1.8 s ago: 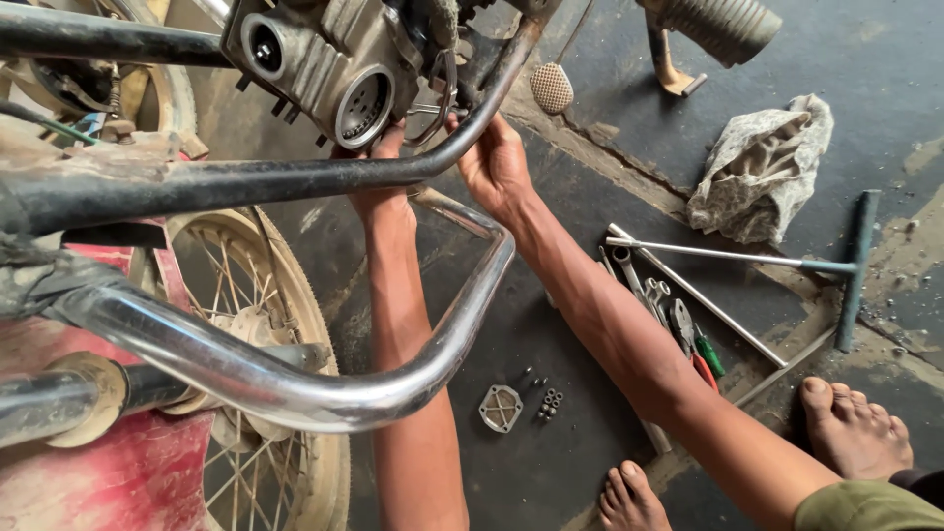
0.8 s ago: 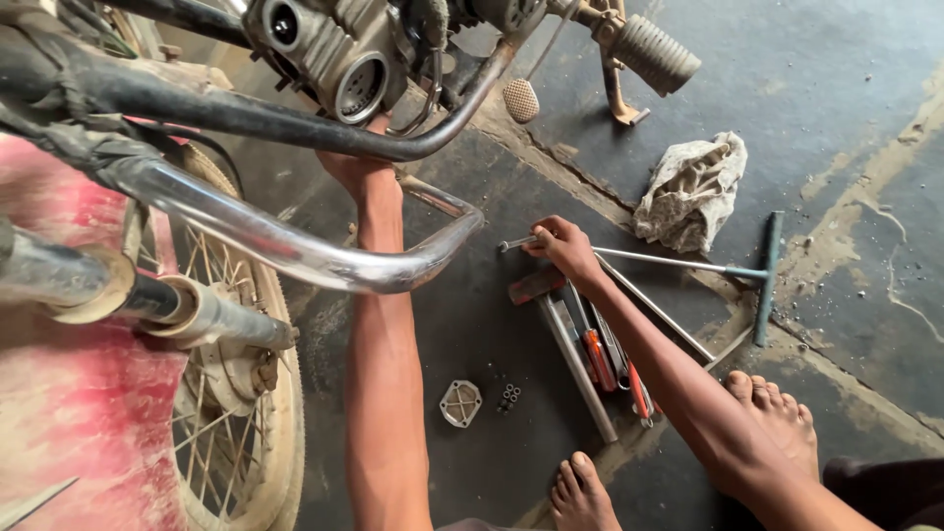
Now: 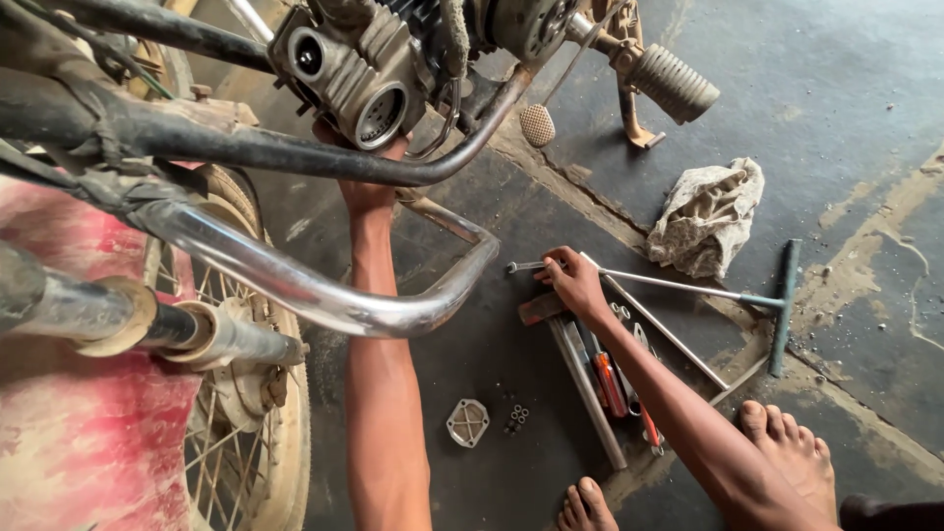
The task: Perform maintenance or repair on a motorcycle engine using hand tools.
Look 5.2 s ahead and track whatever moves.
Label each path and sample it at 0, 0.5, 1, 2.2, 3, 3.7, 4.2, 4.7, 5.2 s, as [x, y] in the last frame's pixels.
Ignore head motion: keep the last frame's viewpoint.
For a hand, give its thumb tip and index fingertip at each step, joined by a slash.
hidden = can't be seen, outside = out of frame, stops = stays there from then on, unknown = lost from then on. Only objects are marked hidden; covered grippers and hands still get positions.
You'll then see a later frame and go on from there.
small silver open-end wrench: [534, 265] [530, 265] [531, 265] [536, 290] stops
T-handle socket wrench with green grip: [696, 289] [696, 289] [696, 289] [696, 289] [696, 289] [696, 289] [698, 273] [751, 281] [747, 295]
all-steel T-handle socket wrench: [659, 326] [659, 326] [659, 326] [659, 326] [659, 326] [659, 326] [659, 326] [659, 326] [646, 292]
left hand: [408, 134]/[343, 102] [403, 134]/[342, 111] [401, 136]/[340, 111] [408, 136]/[347, 112] [405, 136]/[341, 106] [392, 129]/[373, 119] [366, 120]/[367, 95] [373, 119]/[361, 101] [378, 116]/[371, 113]
right hand: [546, 258]/[543, 257] [545, 259]/[541, 258] [550, 261]/[540, 257] [478, 154]/[490, 141] [439, 125]/[461, 139] [574, 233]/[576, 224] [711, 262]/[697, 247] [744, 271]/[745, 262] [668, 317]/[665, 297]

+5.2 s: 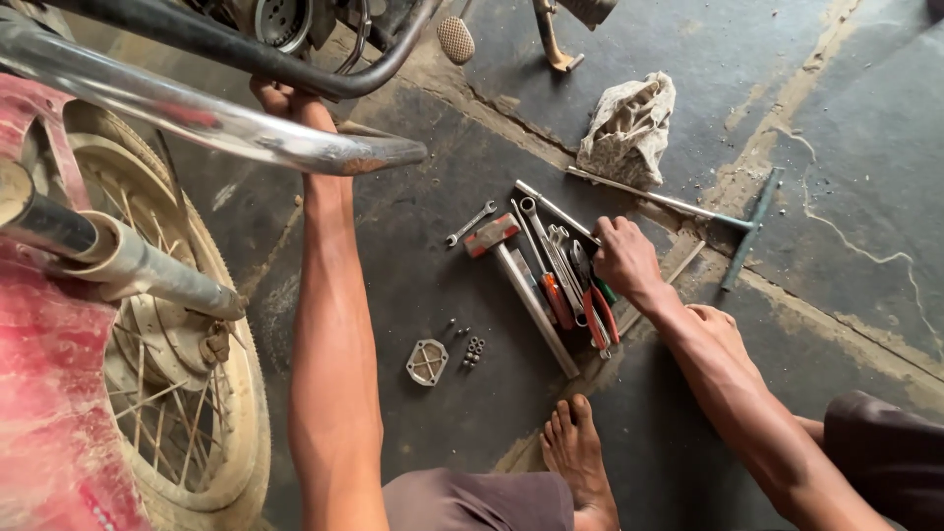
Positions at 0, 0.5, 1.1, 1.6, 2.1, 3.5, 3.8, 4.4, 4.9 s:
small silver open-end wrench: [472, 224] [472, 224] [472, 224] [471, 238] [434, 203] [336, 76] [337, 81] [341, 76] [346, 66]
all-steel T-handle socket wrench: [586, 233] [587, 216] [596, 221] [573, 181] stops
left hand: [290, 65]/[283, 63] [304, 83]/[262, 64] [298, 85]/[262, 61] [309, 93]/[275, 72] [304, 108]/[283, 97] [315, 104]/[281, 83] [313, 104]/[277, 82] [318, 108]/[287, 104] [321, 104]/[292, 100]
right hand: [605, 249]/[601, 231] [594, 242]/[595, 236] [612, 243]/[611, 233] [479, 246]/[468, 225] [453, 206]/[443, 205] [390, 99]/[380, 109] [383, 119]/[374, 119] [395, 85]/[397, 105] [386, 74]/[380, 77]

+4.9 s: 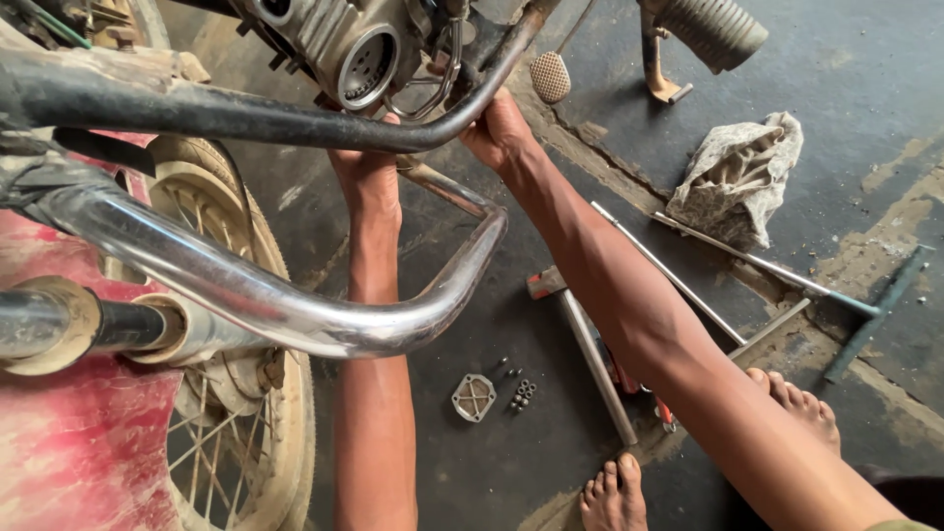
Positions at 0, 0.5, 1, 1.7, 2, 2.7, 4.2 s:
small silver open-end wrench: [428, 80] hidden hidden [447, 83] [444, 104] [445, 84] [448, 83]
left hand: [397, 119]/[367, 110] [412, 118]/[367, 88] [420, 123]/[391, 100] [421, 130]/[379, 88] [414, 130]/[375, 88] [418, 126]/[387, 99] [421, 110]/[377, 71]
right hand: [464, 78]/[458, 81] [455, 58]/[446, 61] [450, 46]/[445, 60] [477, 77]/[459, 86] [495, 112]/[491, 121] [487, 83]/[492, 88] [476, 71]/[467, 74]

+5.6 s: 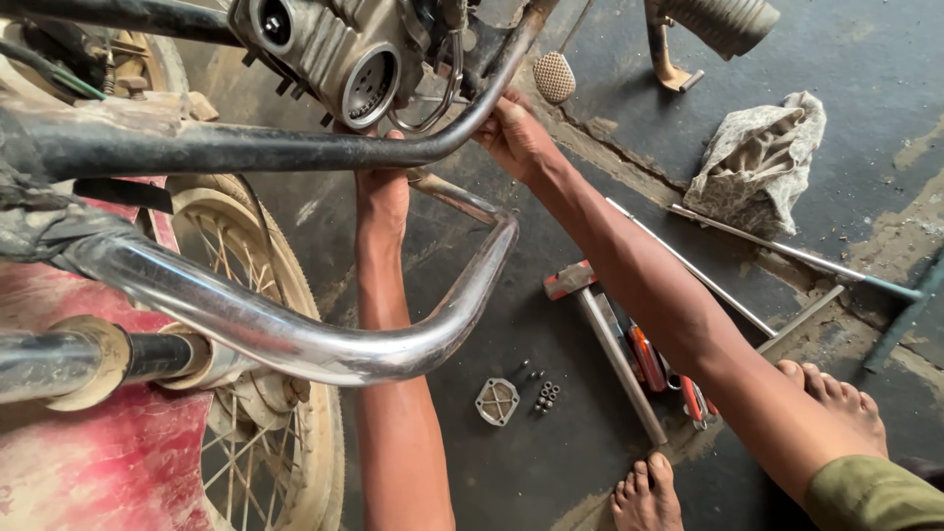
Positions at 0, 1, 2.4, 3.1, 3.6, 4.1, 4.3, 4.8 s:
small silver open-end wrench: [438, 99] hidden [424, 120] [430, 96] [429, 95] [431, 98] [434, 94] [432, 110]
left hand: [398, 137]/[369, 98] [407, 138]/[411, 111] [409, 134]/[425, 125] [405, 132]/[424, 121] [401, 138]/[420, 128] [401, 137]/[423, 130] [401, 135]/[422, 126] [398, 140]/[414, 123]
right hand: [478, 95]/[485, 105] [452, 68]/[446, 82] [471, 101]/[458, 107] [471, 86]/[467, 95] [460, 73]/[457, 87] [476, 86]/[471, 94] [483, 89]/[479, 98] [478, 123]/[473, 126]

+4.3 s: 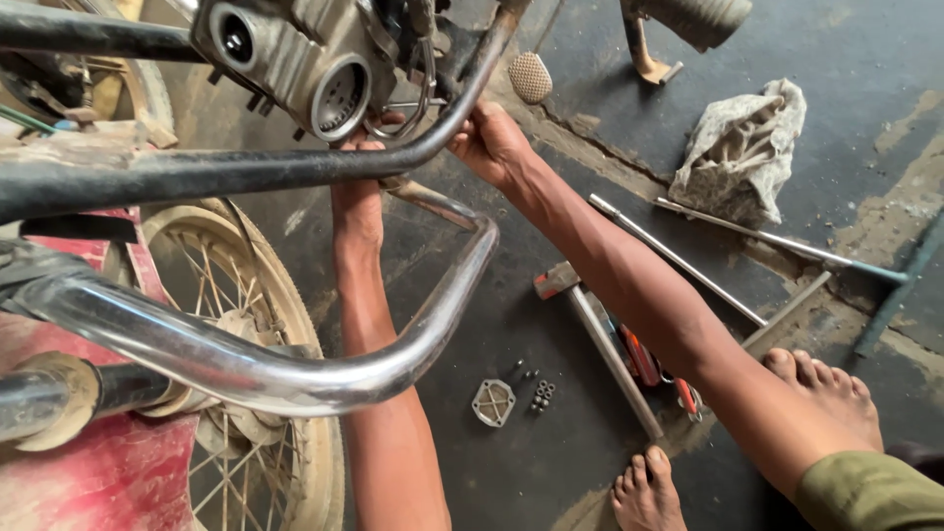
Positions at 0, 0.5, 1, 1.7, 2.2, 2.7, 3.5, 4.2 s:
small silver open-end wrench: [415, 105] [411, 121] [411, 114] [407, 107] hidden hidden [410, 128] [403, 111]
left hand: [379, 149]/[401, 139] [377, 154]/[393, 136] [376, 152]/[392, 129] [377, 151]/[390, 149] [376, 152]/[370, 125] [377, 151]/[366, 118] [365, 152]/[370, 149] [366, 152]/[386, 134]
right hand: [463, 97]/[459, 107] [458, 132]/[454, 136] [453, 113]/[446, 115] [414, 83]/[406, 94] [423, 76]/[410, 87] [433, 76]/[417, 84] [456, 136]/[449, 134] [431, 92]/[419, 99]

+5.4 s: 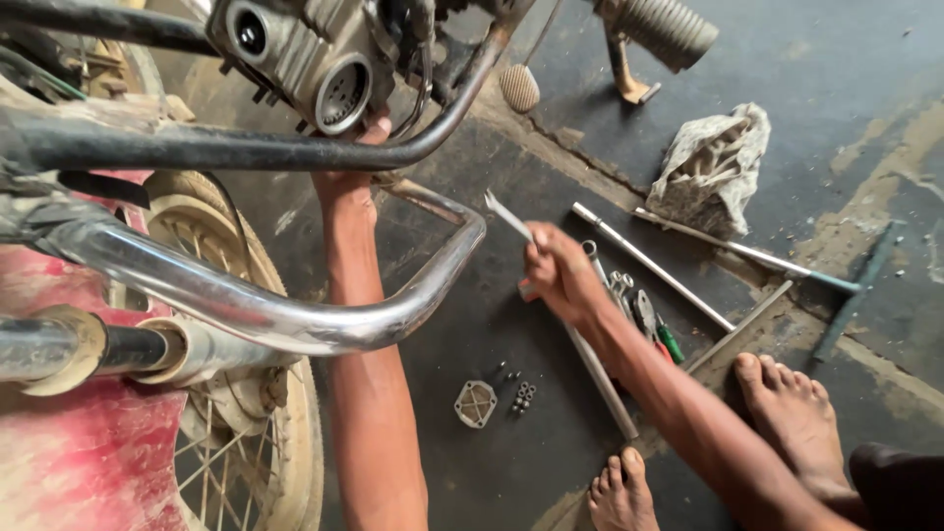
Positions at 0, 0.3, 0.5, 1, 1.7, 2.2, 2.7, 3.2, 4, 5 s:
small silver open-end wrench: [513, 221] [517, 262] [519, 261] [509, 286] [537, 283] [650, 292] [667, 293] [652, 280] stops
left hand: [385, 124]/[365, 99] [384, 120]/[338, 107] [381, 124]/[318, 109] [382, 129]/[310, 107] [386, 126]/[323, 103] [388, 107]/[315, 73] [384, 93]/[320, 60] [389, 105]/[335, 94] [387, 106]/[346, 74] [382, 102]/[314, 69]
right hand: [540, 237]/[525, 232] [547, 281]/[536, 276] [549, 283]/[537, 277] [540, 306]/[525, 298] [571, 301]/[561, 298] [667, 316]/[665, 306] [691, 328]/[686, 312] [617, 315]/[614, 304] [600, 298]/[589, 293] [601, 296]/[589, 295]

